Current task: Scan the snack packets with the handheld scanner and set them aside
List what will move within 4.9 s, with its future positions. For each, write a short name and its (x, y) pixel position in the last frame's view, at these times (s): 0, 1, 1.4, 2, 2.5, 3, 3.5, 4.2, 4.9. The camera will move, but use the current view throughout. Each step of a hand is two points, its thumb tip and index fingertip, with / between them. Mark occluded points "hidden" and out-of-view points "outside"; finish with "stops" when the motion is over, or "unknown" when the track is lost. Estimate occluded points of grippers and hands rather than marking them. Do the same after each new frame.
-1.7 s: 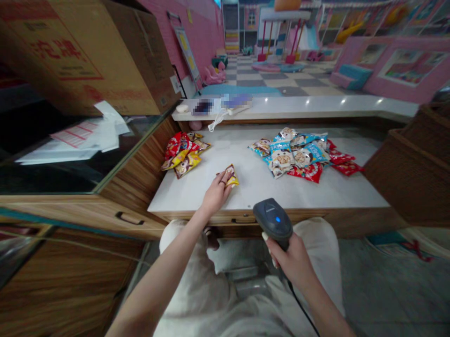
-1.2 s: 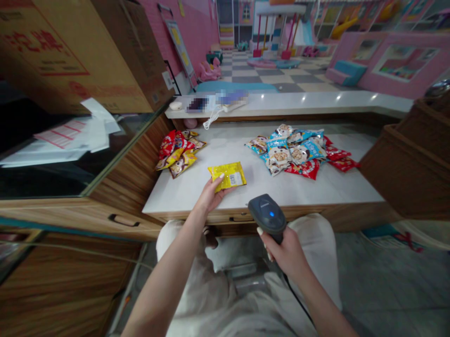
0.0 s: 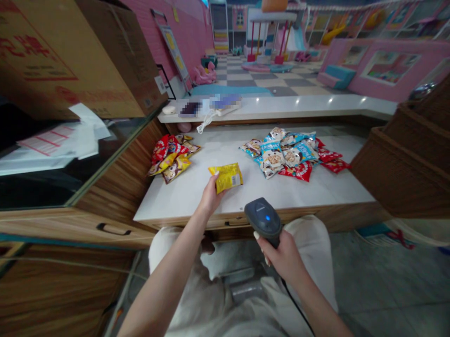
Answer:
handheld barcode scanner: (264, 220) (269, 219) (264, 220) (263, 222) (261, 223) (250, 220) (247, 218) (249, 218) (250, 216)
yellow snack packet: (227, 177) (279, 144) stops
red snack packet: (160, 149) (160, 149) (162, 147) (193, 162) (225, 178) stops
left hand: (220, 171)/(224, 170) (208, 165)/(200, 149) (171, 155)/(157, 144) unknown
right hand: (256, 237)/(263, 246) (257, 234)/(265, 246) (252, 236)/(260, 244) (252, 237)/(261, 250) (253, 238)/(258, 246) (243, 236)/(248, 241) (240, 235)/(248, 243) (240, 234)/(247, 241) (242, 233)/(248, 239)

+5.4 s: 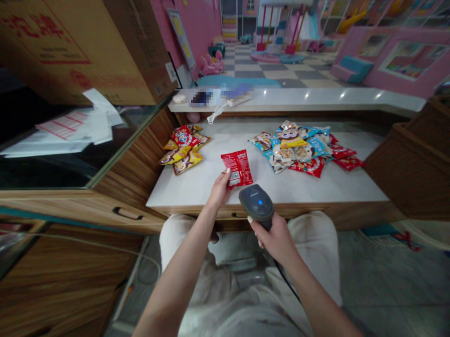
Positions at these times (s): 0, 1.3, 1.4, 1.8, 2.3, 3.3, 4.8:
handheld barcode scanner: (257, 206) (256, 205) (256, 205) (255, 205) (256, 204) (294, 208) (273, 215)
red snack packet: (237, 168) (237, 168) (237, 169) (238, 168) (237, 168) (290, 127) (295, 134)
left hand: (233, 167)/(234, 172) (234, 173)/(233, 170) (234, 176)/(234, 170) (233, 181)/(235, 172) (233, 182)/(235, 172) (281, 144)/(288, 128) (187, 153)/(179, 143)
right hand: (249, 219)/(255, 226) (249, 219)/(255, 226) (248, 219)/(254, 226) (248, 219)/(254, 224) (248, 218)/(254, 226) (283, 221)/(288, 232) (261, 229)/(270, 241)

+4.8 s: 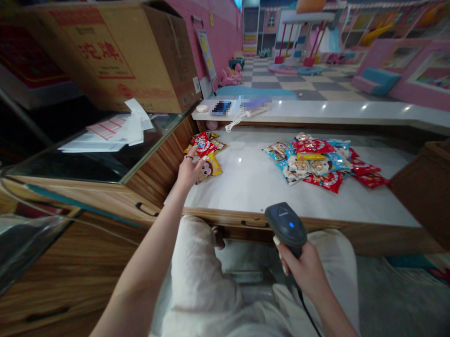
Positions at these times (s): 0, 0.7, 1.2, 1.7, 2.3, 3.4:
handheld barcode scanner: (286, 227) (289, 228) (281, 225) (267, 222) (278, 225) (283, 226)
yellow snack packet: (196, 162) (202, 166) (248, 181) (248, 183) (252, 181) (279, 170)
left hand: (206, 158)/(199, 148) (221, 177)/(217, 164) (240, 172)/(251, 171) (242, 174)/(254, 176) (248, 171)/(256, 173) (213, 168)/(204, 160)
right hand: (273, 241)/(282, 255) (277, 242)/(284, 253) (271, 239)/(273, 246) (260, 237)/(266, 247) (270, 240)/(275, 250) (272, 241)/(280, 254)

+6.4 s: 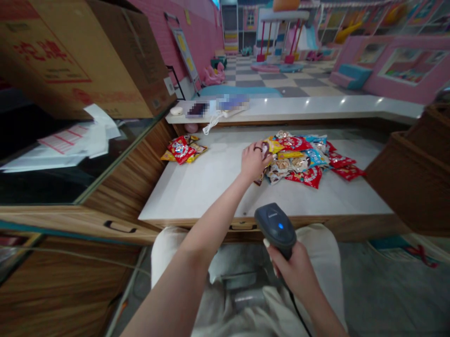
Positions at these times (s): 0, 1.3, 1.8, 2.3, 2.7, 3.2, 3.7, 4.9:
handheld barcode scanner: hidden (266, 230) (259, 232) (253, 228) (252, 226) (253, 227) (270, 225) (265, 223)
yellow snack packet: (268, 147) (257, 157) stops
red snack packet: (181, 149) (186, 161) (219, 188) (222, 186) (224, 189) (224, 188) (241, 152) (265, 144)
left hand: (279, 155)/(266, 144) (194, 169)/(186, 157) (199, 178)/(222, 176) (218, 184)/(221, 181) (220, 184)/(223, 182) (220, 183)/(223, 180) (241, 152)/(238, 144) (194, 145)/(186, 138)

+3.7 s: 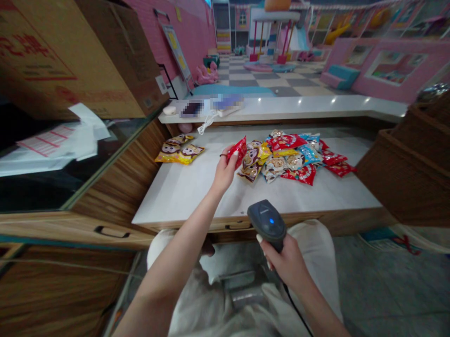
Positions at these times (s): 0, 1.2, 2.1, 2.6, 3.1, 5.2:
handheld barcode scanner: (268, 223) (263, 222) (263, 235) (262, 236) hidden (239, 223)
red snack packet: (237, 152) (259, 144) stops
yellow snack packet: (179, 140) (181, 141) (199, 161) (213, 176) (221, 185) (223, 185)
left hand: (237, 151)/(234, 144) (189, 146)/(180, 138) (201, 167)/(199, 156) (205, 170)/(216, 169) (220, 182)/(224, 178) (220, 184)/(222, 178)
right hand: (258, 239)/(264, 248) (251, 234)/(262, 249) (251, 251)/(259, 265) (253, 255)/(263, 268) unknown

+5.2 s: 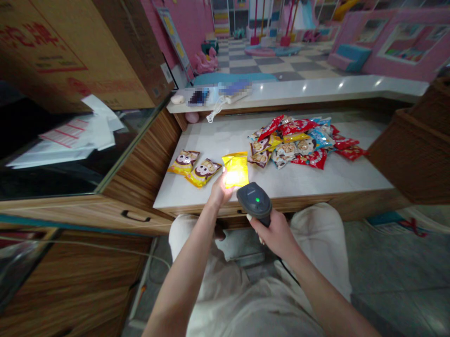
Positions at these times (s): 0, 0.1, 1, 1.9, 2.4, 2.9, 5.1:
handheld barcode scanner: (255, 203) (254, 203) (279, 204) (270, 207) (267, 204) (269, 203) (271, 206)
yellow snack packet: (236, 170) (236, 169) (250, 139) (243, 144) (243, 144) (243, 144) hidden
yellow snack packet: (204, 171) (204, 171) (204, 171) (218, 164) (234, 175) (234, 175) (243, 143)
yellow snack packet: (184, 162) (184, 162) (184, 162) (184, 162) (184, 162) (184, 162) (230, 174)
left hand: (232, 170)/(232, 165) (230, 167)/(233, 164) (253, 136)/(246, 134) (217, 164)/(217, 159) (226, 168)/(238, 167) (225, 167)/(237, 167) (222, 171)/(230, 169)
right hand: (251, 219)/(257, 225) (251, 218)/(257, 224) (271, 218)/(277, 227) (263, 223)/(265, 227) stops

